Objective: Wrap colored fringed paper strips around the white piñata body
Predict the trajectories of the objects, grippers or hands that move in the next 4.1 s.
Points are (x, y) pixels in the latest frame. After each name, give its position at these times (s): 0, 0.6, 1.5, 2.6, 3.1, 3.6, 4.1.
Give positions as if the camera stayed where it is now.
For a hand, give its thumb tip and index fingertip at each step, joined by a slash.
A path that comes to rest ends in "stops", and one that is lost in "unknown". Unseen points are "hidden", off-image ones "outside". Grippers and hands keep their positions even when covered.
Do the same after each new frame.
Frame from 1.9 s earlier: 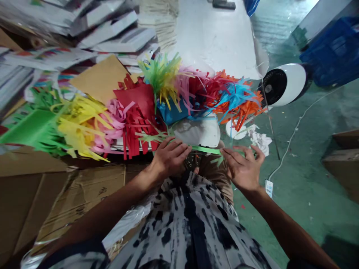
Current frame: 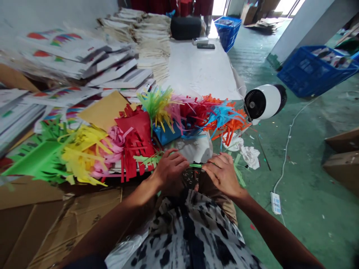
light green fringed paper strip: (196, 166) (196, 166) (193, 165) (195, 169) (196, 173) (189, 183) (196, 179)
left hand: (187, 164)/(187, 166) (188, 165)/(184, 164) (182, 160)/(183, 161) (185, 175)/(191, 169) (180, 177)/(188, 173) (178, 190)/(180, 183) unknown
right hand: (205, 167)/(203, 168) (204, 166)/(206, 167) (205, 166)/(203, 164) (205, 171)/(199, 165) (207, 172)/(203, 170) (199, 176)/(200, 180) (202, 173)/(203, 177)

